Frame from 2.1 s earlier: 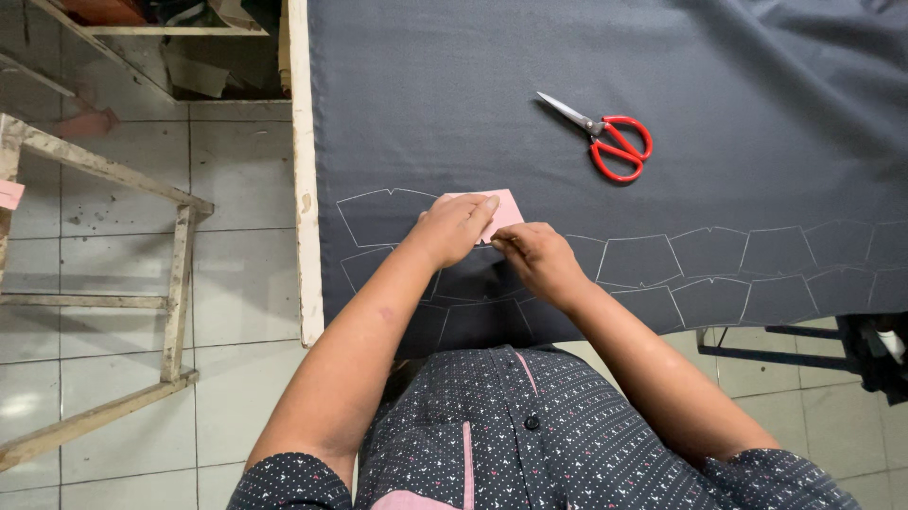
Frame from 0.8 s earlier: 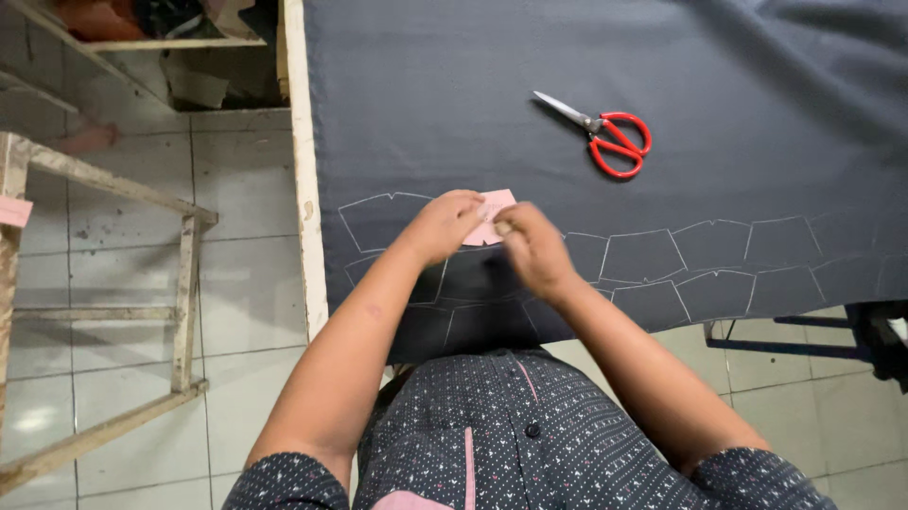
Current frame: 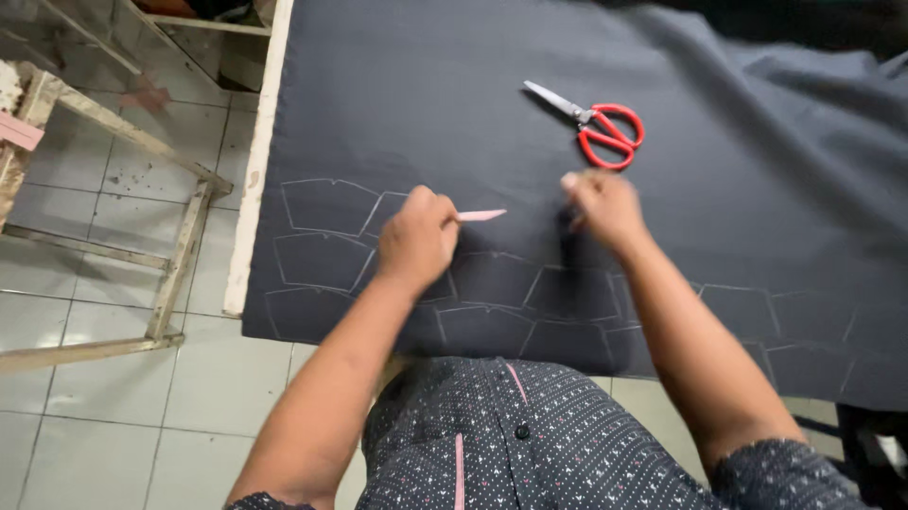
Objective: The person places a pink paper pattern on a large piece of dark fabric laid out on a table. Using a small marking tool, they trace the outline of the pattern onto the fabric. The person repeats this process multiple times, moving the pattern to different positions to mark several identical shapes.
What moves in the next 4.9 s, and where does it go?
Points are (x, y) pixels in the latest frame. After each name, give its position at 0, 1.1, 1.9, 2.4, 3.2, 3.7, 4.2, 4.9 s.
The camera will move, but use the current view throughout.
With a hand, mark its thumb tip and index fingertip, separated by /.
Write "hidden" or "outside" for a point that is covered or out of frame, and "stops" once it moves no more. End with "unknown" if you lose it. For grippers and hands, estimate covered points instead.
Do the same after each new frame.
pink paper pattern: (477, 215) (499, 226) (499, 227) (499, 226) (499, 227) (489, 225) (494, 213) (488, 224)
thin yellow marking tool: hidden (557, 201) (555, 204) (555, 204) (553, 205) (486, 198) (463, 230) (480, 194)
left hand: (456, 223)/(450, 220) (446, 227)/(456, 204) (446, 227)/(457, 206) (447, 228)/(458, 206) (464, 236)/(459, 210) (509, 276)/(508, 250) (505, 280)/(505, 265) (509, 270)/(510, 250)
right hand: (566, 178)/(573, 184) (532, 214)/(549, 219) (531, 217)/(549, 221) (531, 215)/(547, 220) (530, 215)/(549, 216) (491, 201)/(493, 196) (459, 230)/(465, 231) (475, 193)/(481, 189)

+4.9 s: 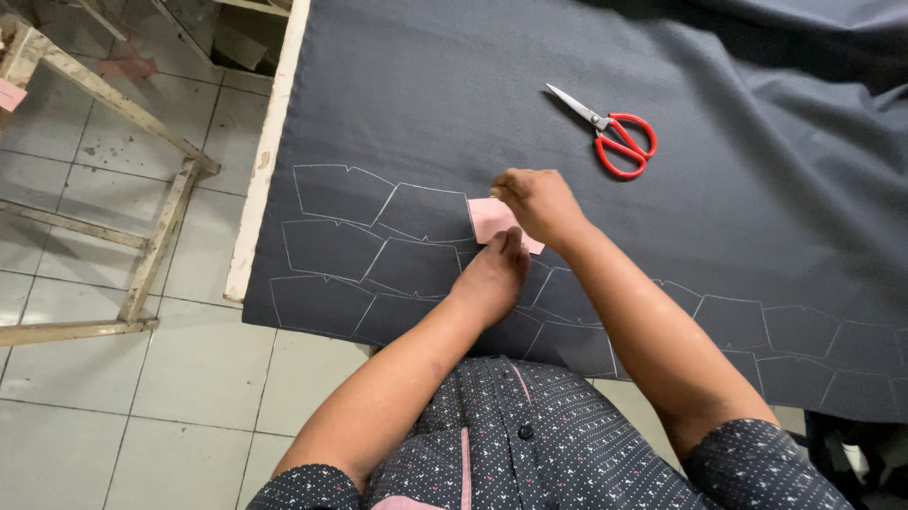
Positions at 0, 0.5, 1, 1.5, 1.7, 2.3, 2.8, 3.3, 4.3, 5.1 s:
pink paper pattern: (499, 222) (508, 222) (513, 220) (519, 224) (523, 226) (524, 221) (513, 225) (602, 241) (596, 243) (592, 246)
thin yellow marking tool: (497, 191) (529, 197) (566, 208) (556, 243) (553, 256) (497, 250) (560, 218) hidden hidden hidden
left hand: (519, 269)/(520, 249) (515, 269)/(520, 250) (515, 267)/(525, 247) (530, 225)/(517, 234) (524, 206)/(514, 230) (513, 193)/(519, 227) (511, 272)/(516, 232) (516, 262)/(503, 214) (551, 259)/(547, 250) (547, 259)/(542, 255)
right hand: (493, 190)/(497, 186) (528, 201)/(528, 196) (560, 209)/(562, 204) (557, 245)/(557, 240) (553, 258)/(554, 250) (499, 253)/(493, 241) (534, 250)/(563, 222) (649, 284)/(648, 269) (630, 273)/(638, 249) (632, 282)/(635, 254)

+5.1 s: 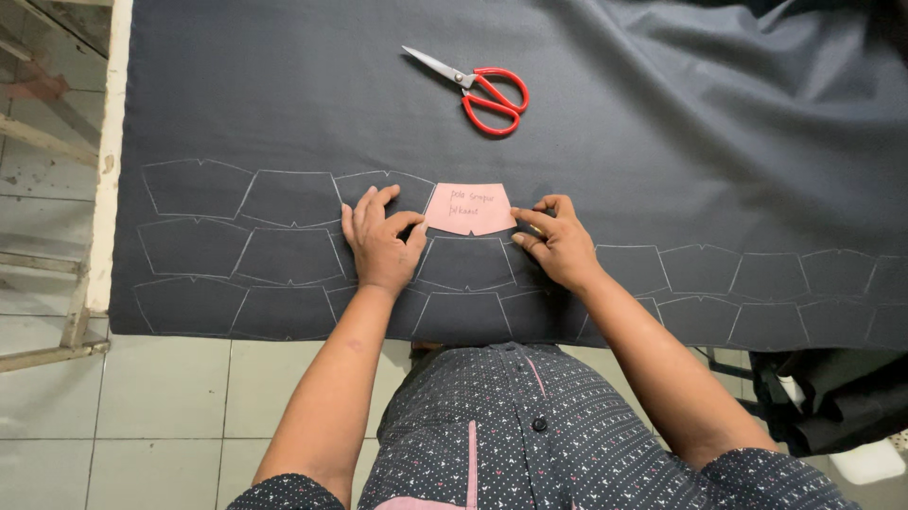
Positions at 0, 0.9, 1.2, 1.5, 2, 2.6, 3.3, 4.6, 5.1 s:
thin yellow marking tool: hidden hidden hidden hidden hidden hidden (469, 179) (526, 225) (481, 233)
left hand: (426, 228)/(421, 224) (426, 229)/(423, 227) (423, 226)/(420, 224) (423, 231)/(423, 225) (501, 269)/(499, 225) (500, 272)/(486, 223) (499, 269)/(498, 224) (481, 180)/(480, 206) (478, 172)/(481, 204)
right hand: (516, 240)/(516, 211) (515, 242)/(514, 214) (515, 240)/(512, 212) (515, 240)/(512, 213) (498, 185)/(494, 179) (415, 200)/(419, 199) (467, 176)/(470, 170) (528, 225)/(527, 221) (484, 235)/(482, 232)

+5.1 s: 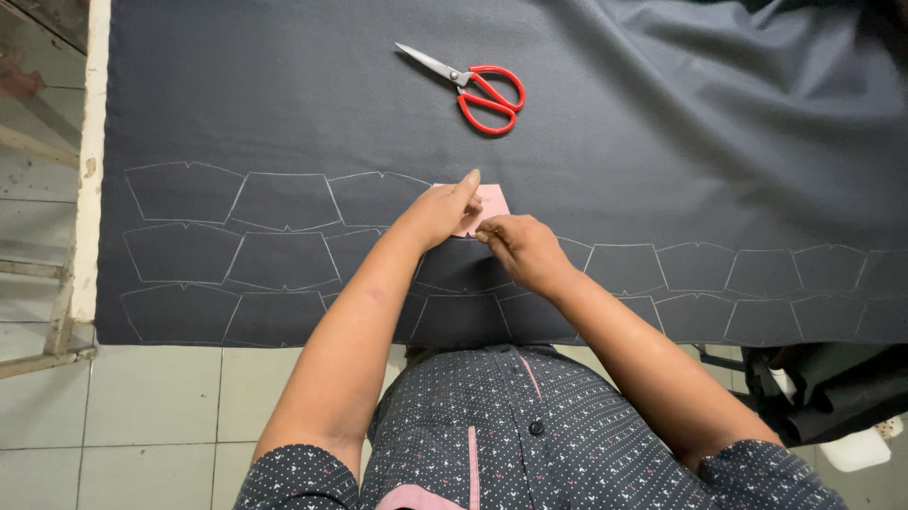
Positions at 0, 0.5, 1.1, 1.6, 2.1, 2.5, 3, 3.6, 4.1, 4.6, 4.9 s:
pink paper pattern: (481, 207) (478, 206) (481, 205) (475, 209) (558, 195) (555, 201) (555, 203) (547, 208) stops
thin yellow marking tool: (481, 235) (475, 235) (437, 234) (503, 226) (564, 218) (610, 213) hidden hidden hidden hidden hidden
left hand: (477, 173)/(480, 204) (475, 169)/(482, 205) (459, 156)/(480, 202) (461, 207)/(465, 211) (474, 208)/(466, 204) (511, 220)/(510, 177) (504, 209)/(513, 179) (508, 214)/(505, 191) stops
right hand: (484, 238)/(482, 234) (476, 237)/(477, 233) (447, 239)/(435, 229) (484, 233)/(499, 186) (583, 224)/(591, 212) (581, 235)/(602, 193) stops

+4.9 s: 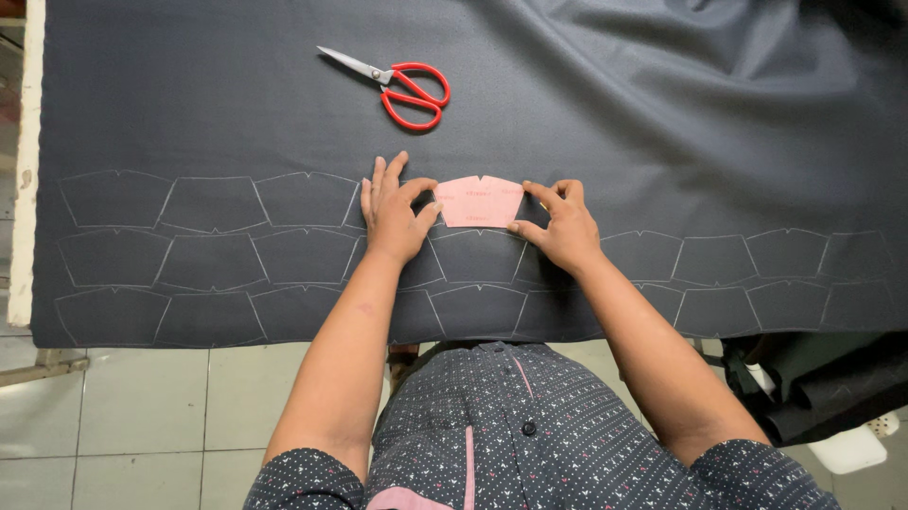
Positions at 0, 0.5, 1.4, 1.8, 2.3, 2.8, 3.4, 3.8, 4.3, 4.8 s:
pink paper pattern: (478, 201) (478, 202) (452, 204) (447, 204) (453, 193) (454, 205) (474, 200) stops
thin yellow marking tool: hidden hidden (449, 192) (446, 201) (444, 208) (434, 173) (489, 175) (488, 171) (491, 170) (535, 181)
left hand: (439, 207)/(435, 190) (442, 207)/(437, 190) (514, 279)/(493, 222) (515, 278)/(498, 223) (514, 280)/(496, 220) (509, 279)/(489, 220) (508, 277)/(495, 215) (507, 277)/(495, 215) (508, 278)/(495, 214) (503, 250)/(499, 215)
right hand: (512, 228)/(529, 185) (512, 230)/(528, 186) (444, 197)/(451, 196) (447, 208)/(447, 208) (445, 213)/(443, 211) (431, 173)/(430, 173) (491, 176)/(490, 173) (490, 174)/(489, 169) (496, 169)/(495, 165) (535, 179)/(535, 176)

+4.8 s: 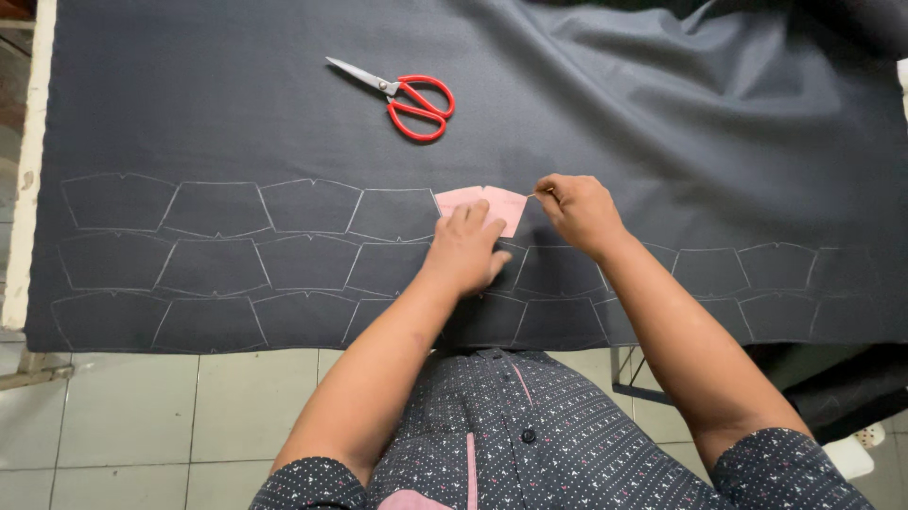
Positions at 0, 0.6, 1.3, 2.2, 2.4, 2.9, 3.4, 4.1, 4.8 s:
pink paper pattern: (482, 208) (497, 212) (497, 205) (553, 225) (563, 219) stops
thin yellow marking tool: (538, 193) (525, 235) (473, 236) (599, 216) (619, 213) (610, 217) (614, 222) (611, 221) (613, 192)
left hand: (505, 260)/(501, 225) (492, 192)/(487, 212) (484, 176)/(491, 204) (541, 247)/(539, 238) (528, 245)/(519, 223) (517, 238)/(515, 230) (520, 238)/(518, 231) (520, 237)/(518, 230) (591, 273)/(573, 227)
right hand: (538, 191)/(537, 188) (528, 239)/(526, 233) (478, 242)/(470, 231) (576, 228)/(569, 218) (597, 224)/(603, 211) (595, 232)/(591, 207) (600, 237)/(594, 212) (599, 236)/(595, 211) (618, 189)/(607, 194)

